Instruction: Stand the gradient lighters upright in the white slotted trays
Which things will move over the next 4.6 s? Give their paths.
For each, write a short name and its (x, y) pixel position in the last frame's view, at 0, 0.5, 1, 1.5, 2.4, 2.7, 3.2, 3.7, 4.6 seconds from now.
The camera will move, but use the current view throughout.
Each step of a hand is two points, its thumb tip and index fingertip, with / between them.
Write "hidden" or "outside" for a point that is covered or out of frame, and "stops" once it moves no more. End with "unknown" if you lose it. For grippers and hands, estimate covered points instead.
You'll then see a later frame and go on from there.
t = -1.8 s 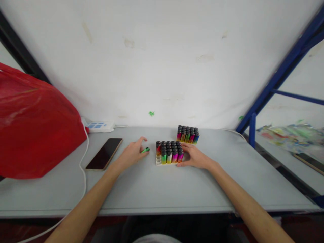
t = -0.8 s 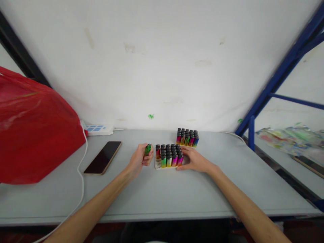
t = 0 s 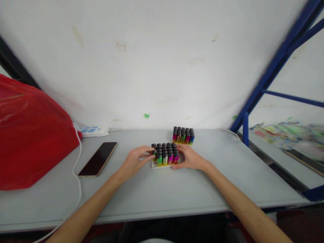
green-yellow gradient lighter: (154, 155) (160, 151) hidden hidden hidden hidden hidden hidden hidden
white slotted tray of green and magenta lighters: (165, 156) (171, 151) (186, 147) (186, 146) (198, 138) (190, 138) (185, 140) stops
white slotted tray: (183, 140) (183, 140) (183, 140) (183, 134) (175, 143) (168, 147) (157, 156) (146, 158) (137, 157)
bunch of multicolored gradient lighters: (183, 135) (183, 135) (183, 135) (182, 131) (173, 137) (166, 141) (155, 149) (144, 152) (130, 156)
left hand: (155, 157)/(157, 153) (152, 151)/(150, 148) (168, 135)/(169, 133) (170, 128)/(173, 130) (182, 142)/(178, 128) (176, 145)/(172, 136) (167, 146)/(161, 141) (153, 142)/(146, 140) unknown
right hand: (173, 171)/(171, 151) (175, 165)/(178, 150) (190, 158)/(194, 148) (186, 157)/(186, 145) (197, 146)/(202, 137) (189, 146)/(194, 138) (210, 127)/(215, 121) (152, 158)/(159, 145) (135, 172)/(140, 138)

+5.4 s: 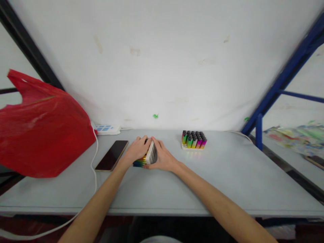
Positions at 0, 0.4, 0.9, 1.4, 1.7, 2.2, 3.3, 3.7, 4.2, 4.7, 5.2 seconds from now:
white slotted tray: (151, 154) (155, 154) (160, 153) (161, 153) (160, 153) (161, 153) (162, 153) (165, 153) (166, 154) (170, 152) (201, 142)
left hand: (149, 144)/(151, 143) (147, 139)/(145, 145) (138, 146)/(138, 148) (140, 143)/(141, 144) (146, 145)/(150, 144) (145, 143)/(146, 144) (152, 147)/(155, 148) (150, 142)/(153, 141) (160, 151)/(161, 151) (161, 152)/(165, 147) (166, 160)/(168, 157)
right hand: (144, 171)/(152, 137) (150, 171)/(155, 138) (156, 170)/(159, 137) (155, 170)/(159, 137) (155, 170)/(159, 137) (156, 170)/(158, 137) (157, 169)/(160, 138) (160, 170)/(163, 138) (160, 170)/(163, 139) (166, 168)/(167, 137) (197, 157)/(200, 130)

